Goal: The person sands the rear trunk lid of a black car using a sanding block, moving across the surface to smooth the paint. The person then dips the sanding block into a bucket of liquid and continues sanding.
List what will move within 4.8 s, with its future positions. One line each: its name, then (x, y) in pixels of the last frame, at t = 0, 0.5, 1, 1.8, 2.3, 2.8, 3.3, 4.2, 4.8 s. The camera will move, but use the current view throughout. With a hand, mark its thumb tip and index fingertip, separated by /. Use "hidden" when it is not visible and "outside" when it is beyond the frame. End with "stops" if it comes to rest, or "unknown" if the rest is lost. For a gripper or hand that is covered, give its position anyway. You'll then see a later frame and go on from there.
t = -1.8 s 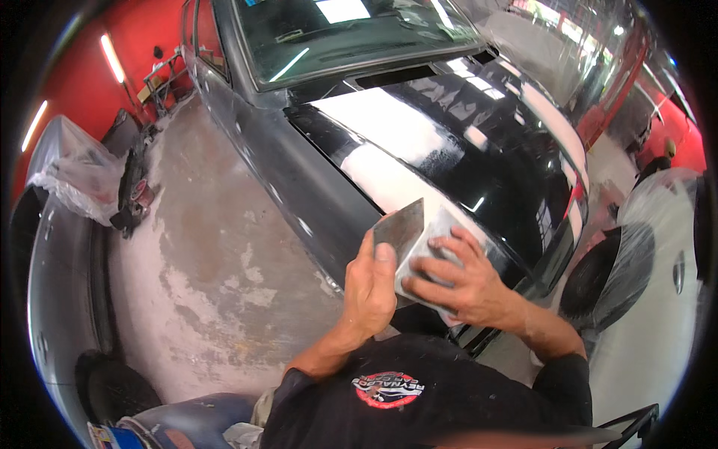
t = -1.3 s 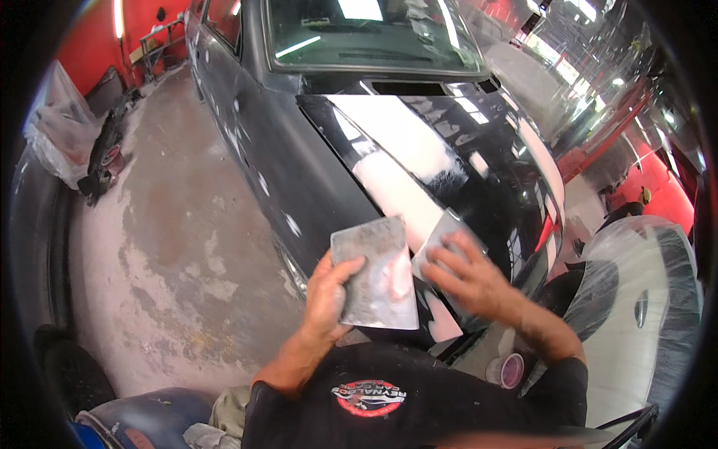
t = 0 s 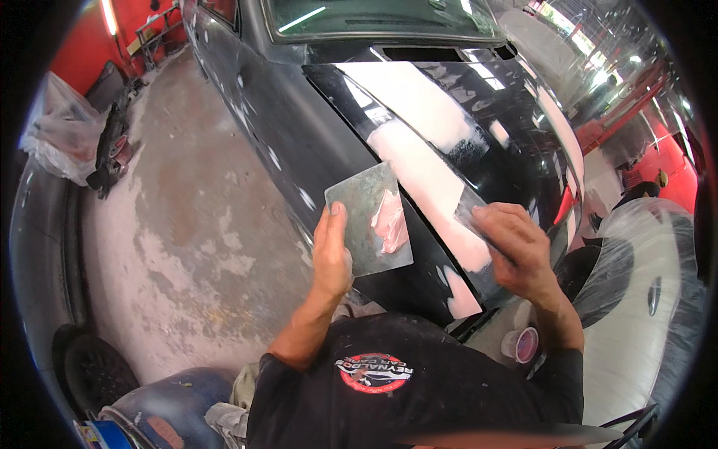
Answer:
metal plate with pink body filler: (370, 220) (377, 218) (416, 236) (428, 247) (422, 251) (418, 251) (404, 245) (343, 162) (278, 159)
flat metal putty spreader: (480, 222) (461, 235) (457, 214) (510, 213) (481, 251) (476, 272) (462, 268) (466, 137) (297, 95)
left hand: (339, 210)/(351, 193) (354, 215)/(361, 193) (392, 269)/(399, 203) (412, 240)/(410, 216) (405, 238)/(405, 219) (405, 240)/(405, 218) (383, 229)/(390, 213) (320, 160)/(323, 147) (255, 145)/(266, 131)
right hand: (488, 248)/(478, 220) (461, 227)/(477, 201) (457, 258)/(448, 235) (506, 254)/(493, 234) (495, 277)/(478, 254) (490, 298)/(459, 282) (463, 295)/(442, 285) (473, 121)/(475, 101) (362, 79)/(371, 55)

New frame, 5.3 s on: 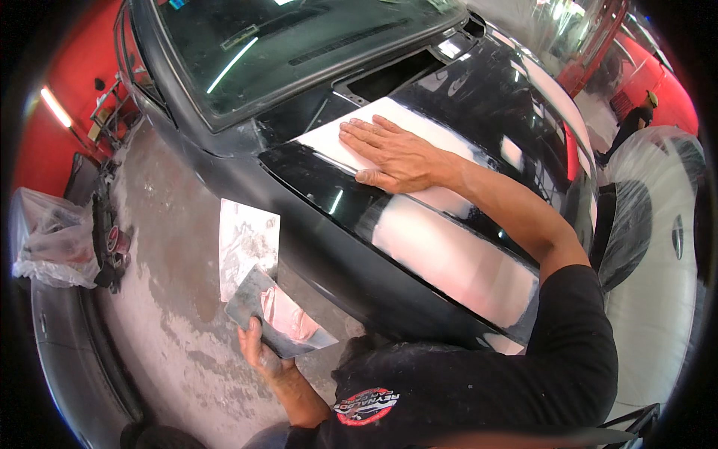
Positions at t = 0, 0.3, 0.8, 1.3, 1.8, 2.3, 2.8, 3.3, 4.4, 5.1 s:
metal plate with pink body filler: (278, 314) (296, 324) (243, 299) (138, 246) (163, 163) (182, 101) (189, 95) (171, 86) (205, 96) (190, 81)
flat metal putty spreader: (249, 247) (267, 250) (213, 217) (124, 141) (172, 92) (207, 46) (225, 43) (205, 23) (251, 40) (208, 30)
left hand: (249, 320)/(245, 300) (265, 333)/(260, 313) (205, 305)/(210, 285) (116, 222)/(127, 175) (138, 148)/(151, 138) (162, 88)/(179, 76) (173, 76)/(192, 65) (166, 67)/(183, 52) (187, 75)/(209, 66) (187, 65)/(199, 60)
right hand: (359, 178)/(344, 135) (398, 205)/(384, 160) (532, 125)/(529, 110) (199, 274)/(193, 238) (521, 153)/(538, 167) (451, 150)/(484, 176) (301, 139)/(337, 143) (415, 124)/(449, 122) (489, 185)/(514, 216) (385, 138)/(421, 166)

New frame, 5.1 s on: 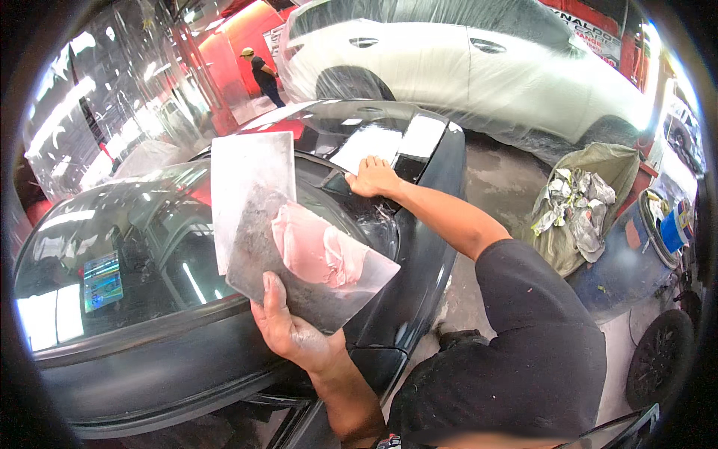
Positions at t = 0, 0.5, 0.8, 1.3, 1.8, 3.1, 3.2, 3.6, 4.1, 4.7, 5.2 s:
metal plate with pink body filler: (309, 260) (316, 264) (338, 262) (467, 168) (399, 169) (363, 259) (363, 259) (364, 254) (358, 269) (358, 265) (357, 258)
flat metal putty spreader: (251, 185) (246, 201) (266, 212) (428, 141) (438, 146) (408, 160) (410, 155) (352, 146) (404, 156) (406, 150) (348, 152)
left hand: (263, 281)/(260, 261) (283, 289)/(271, 269) (316, 268)/(298, 263) (451, 163)/(441, 161) (392, 171)/(381, 166) (372, 275)/(348, 276) (369, 274)/(345, 278) (362, 267)/(334, 284) (367, 278)/(339, 289) (361, 280)/(337, 284) (364, 265)/(331, 285)
right hand: (348, 177)/(366, 162) (353, 172)/(338, 166) (435, 109)/(442, 106) (439, 128)/(426, 137) (455, 159)/(440, 152) (426, 162)/(398, 159) (428, 156)/(399, 152) (368, 137)/(346, 148) (419, 148)/(395, 155) (426, 149)/(395, 149) (369, 145)/(344, 155)

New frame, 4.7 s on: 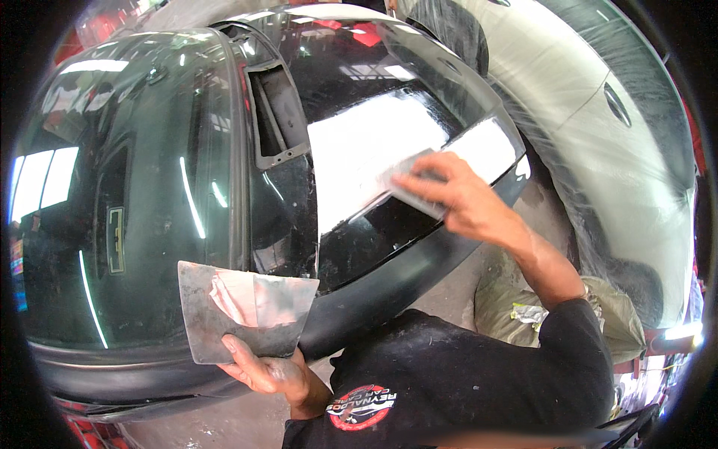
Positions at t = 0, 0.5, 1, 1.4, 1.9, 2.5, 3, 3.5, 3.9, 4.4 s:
metal plate with pink body filler: (243, 314) (241, 314) (233, 316) (240, 313) (235, 317) (238, 313) (233, 316) (236, 317) (236, 302) (260, 295)
flat metal putty spreader: (417, 183) (347, 127) (410, 202) (363, 125) (395, 191) (339, 126) (402, 206) (518, 117) (514, 178) (436, 167)
left hand: (233, 339)/(209, 327) (231, 341)/(201, 328) (242, 332)/(211, 332) (226, 340)/(202, 325) (236, 335)/(197, 335) (223, 340)/(197, 327) (243, 329)/(204, 334) (233, 337)/(201, 333) (213, 322)/(203, 302) (229, 312)/(218, 285)
right hand: (450, 197)/(400, 176) (384, 131)/(339, 127) (447, 212)/(394, 197) (386, 131)/(346, 122) (420, 203)/(374, 183) (366, 129)/(329, 121) (435, 218)/(386, 199) (522, 136)/(512, 96) (511, 200)/(512, 161) (448, 178)/(417, 151)

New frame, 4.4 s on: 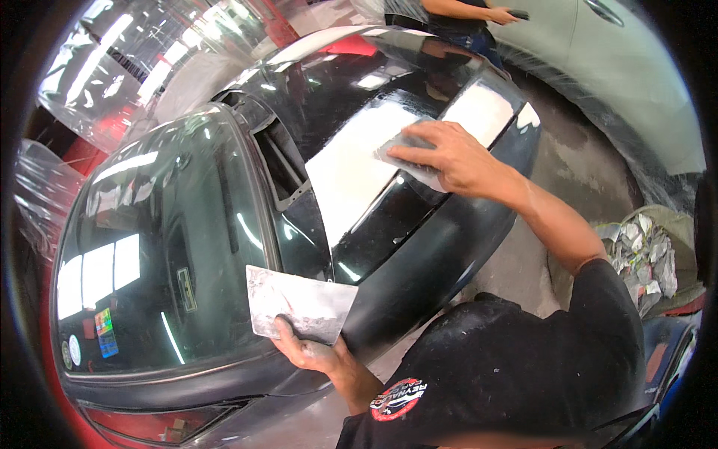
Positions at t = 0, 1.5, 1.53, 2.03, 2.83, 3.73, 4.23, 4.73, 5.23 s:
metal plate with pink body filler: (298, 306) (525, 157) (522, 156) (306, 307) (318, 306) (314, 309) (309, 311) (306, 313) (303, 313)
flat metal putty spreader: (415, 158) (551, 160) (551, 163) (488, 126) (448, 155) (463, 143) (456, 184) (436, 157) (467, 187)
left hand: (274, 322)/(266, 305) (525, 163)/(505, 144) (528, 164)/(507, 145) (305, 328)/(284, 337) (326, 309)/(303, 331) (315, 326)/(297, 337) (312, 322)/(289, 339) (320, 308)/(294, 337) (320, 309)/(295, 332)
right hand: (434, 162)/(390, 152) (565, 193)/(550, 173) (565, 197)/(550, 178) (507, 131)/(476, 117) (477, 149)/(434, 151) (487, 149)/(442, 150) (485, 183)/(440, 187) (461, 153)/(422, 155) (496, 195)/(456, 196)

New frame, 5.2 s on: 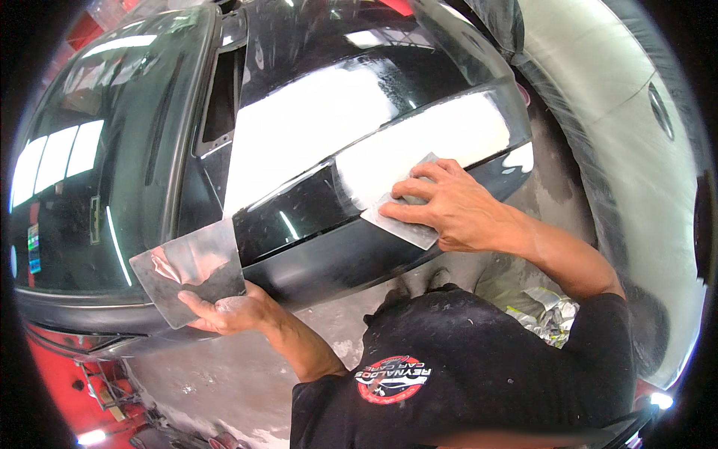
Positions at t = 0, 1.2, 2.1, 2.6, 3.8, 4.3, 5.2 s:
metal plate with pink body filler: (191, 271) (186, 269) (182, 269) (180, 270) (180, 271) (191, 264) (418, 188)
flat metal putty spreader: (406, 204) (462, 164) (447, 199) (418, 133) (411, 162) (503, 165) (461, 205)
left hand: (209, 271)/(177, 289) (182, 290)/(171, 289) (171, 288)/(164, 290) (173, 289)/(168, 291) (170, 293)/(163, 289) (185, 275)/(170, 265) (408, 207)/(410, 182)
right hand: (436, 227)/(386, 210) (476, 195)/(441, 158) (458, 232)/(424, 207) (436, 153)/(402, 131) (419, 187)/(390, 165) (503, 194)/(490, 157) (467, 245)/(438, 212)

